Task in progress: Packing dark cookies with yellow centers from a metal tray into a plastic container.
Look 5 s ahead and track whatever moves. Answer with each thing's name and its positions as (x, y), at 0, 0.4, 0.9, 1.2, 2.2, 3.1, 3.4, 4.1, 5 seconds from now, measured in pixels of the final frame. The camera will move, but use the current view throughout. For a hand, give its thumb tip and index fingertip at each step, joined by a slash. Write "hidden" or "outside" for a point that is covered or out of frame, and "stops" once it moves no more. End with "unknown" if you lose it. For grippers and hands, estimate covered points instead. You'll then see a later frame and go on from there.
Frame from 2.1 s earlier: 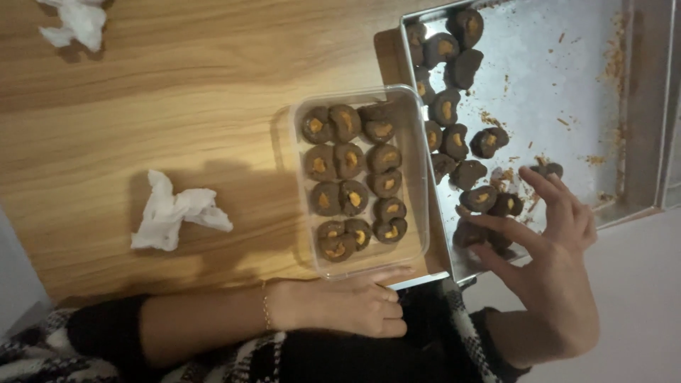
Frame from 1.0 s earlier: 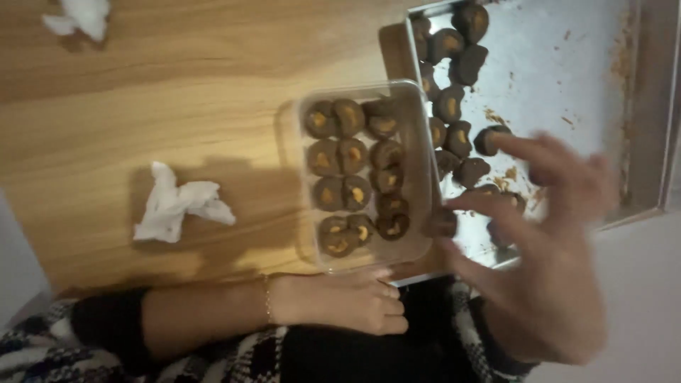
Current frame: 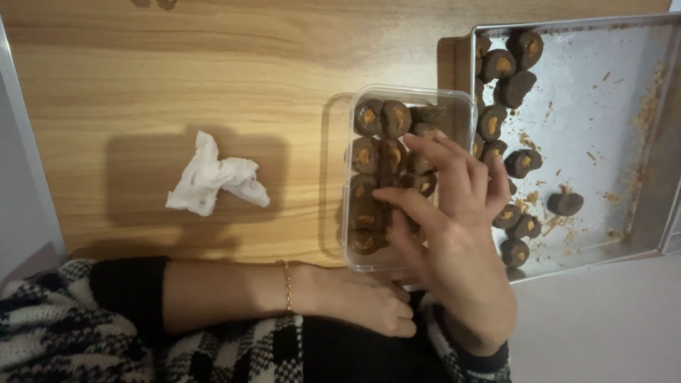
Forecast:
dark cookie with yellow center: (515, 252) (515, 252) (515, 252) (515, 252) (519, 251) (511, 245) (469, 209) (365, 183) (366, 188)
left hand: (400, 303)/(392, 319) (394, 309)/(393, 319) (393, 308)/(393, 321) (390, 310)/(389, 320) (399, 299)/(390, 323) (398, 305)/(389, 322) (397, 307)/(387, 321) (410, 334)/(385, 326) (397, 319)/(399, 322)
right hand: (391, 212)/(381, 200) (401, 225)/(385, 200) (386, 236)/(386, 210) (389, 240)/(396, 211) (509, 266)/(531, 254) (508, 250)/(523, 252) (469, 210)/(490, 210) (365, 181)/(382, 192) (369, 193)/(386, 199)

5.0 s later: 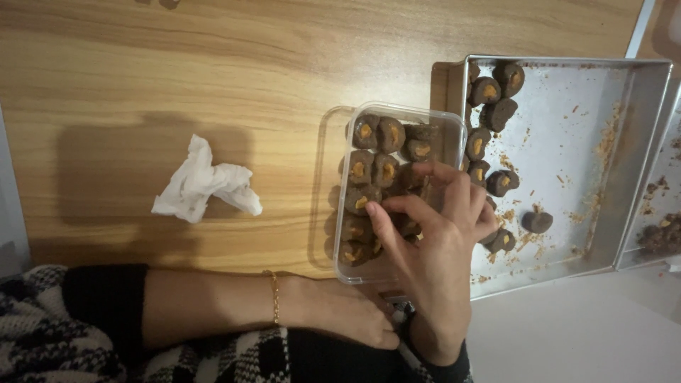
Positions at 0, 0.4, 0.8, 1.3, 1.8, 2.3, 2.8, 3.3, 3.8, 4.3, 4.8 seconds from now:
left hand: (380, 329)/(382, 333) (376, 331)/(379, 333) (376, 322)/(378, 334) (375, 327)/(377, 334) (375, 325)/(378, 336) (377, 329)/(377, 336) (379, 322)/(376, 334) (390, 318)/(372, 332) stops
right hand: (366, 206)/(381, 212) (363, 210)/(383, 214) (393, 205)/(395, 190) (378, 210)/(384, 186) (397, 222)/(404, 197) (393, 223)/(404, 201) (412, 213)/(421, 201) (529, 211)/(541, 202) (530, 251)/(548, 241) (472, 228)/(497, 207) (461, 217)/(498, 206)

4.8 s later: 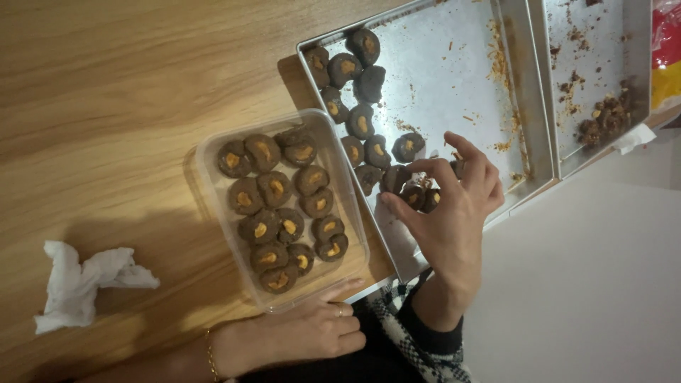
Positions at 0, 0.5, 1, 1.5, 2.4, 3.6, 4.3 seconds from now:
dark cookie with yellow center: (397, 178) (400, 176) (415, 173) (404, 175) (409, 180) (269, 193) (264, 179)
left hand: (352, 312)/(349, 337) (351, 312)/(347, 338) (350, 312)/(345, 338) (351, 318)/(344, 339) (345, 314)/(347, 340) (351, 324)/(348, 341) (365, 329)/(349, 339)
right hand: (378, 197)/(407, 174) (405, 185)/(408, 172) (430, 176)/(431, 170) (402, 189)/(414, 165) (408, 189)/(418, 182) (287, 202)/(303, 183) (268, 188)/(278, 170)

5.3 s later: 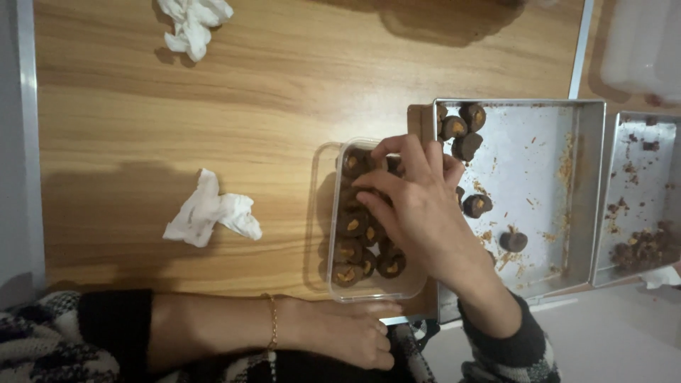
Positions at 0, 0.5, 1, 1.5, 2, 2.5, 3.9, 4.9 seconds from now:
dark cookie with yellow center: (454, 200) (454, 200) (454, 200) (454, 200) (454, 200) (454, 200) (471, 202) (356, 165)
right hand: (359, 198)/(359, 186) (379, 188)/(355, 173) (389, 193)/(359, 184) (557, 221)/(567, 192) (511, 236)/(520, 209) (458, 220)/(467, 186) (473, 217)/(487, 199) (367, 178)/(373, 159)

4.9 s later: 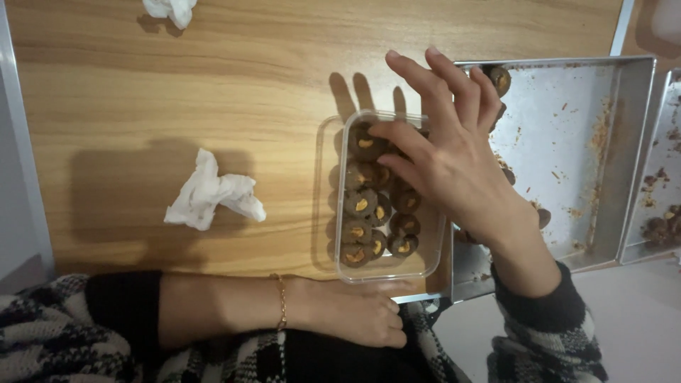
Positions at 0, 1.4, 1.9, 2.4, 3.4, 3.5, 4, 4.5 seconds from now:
dark cookie: (460, 195) (460, 195) (460, 195) (465, 194) (470, 227) (427, 242) (391, 245) (392, 244)
right hand: (379, 155)/(385, 135) (532, 192)/(544, 171) (466, 209)/(480, 188) (481, 208)/(482, 197) (462, 232)/(482, 214) (421, 255)/(434, 226) (395, 265)/(392, 237) (398, 268)/(393, 230)

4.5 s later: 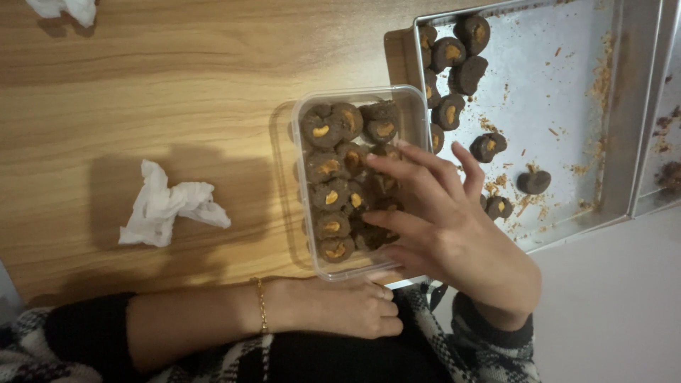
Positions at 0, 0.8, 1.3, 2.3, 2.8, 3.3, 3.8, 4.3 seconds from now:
dark cookie with yellow center: (473, 204) (473, 204) (473, 204) (473, 204) (486, 195) (475, 190) (478, 187) (364, 219)
left hand: (382, 308)/(383, 321) (381, 309)/(378, 323) (389, 310)/(377, 328) (393, 303)/(378, 325) (393, 302)/(379, 324) (399, 314)/(378, 324) (384, 300)/(380, 321) (389, 301)/(380, 319)
right hand: (380, 261)/(368, 222) (373, 243)/(377, 236) (499, 204)/(512, 194) (472, 220)/(492, 199) (471, 206)/(489, 187) (470, 202)/(484, 177) (485, 194)/(501, 182) (376, 225)/(383, 208)

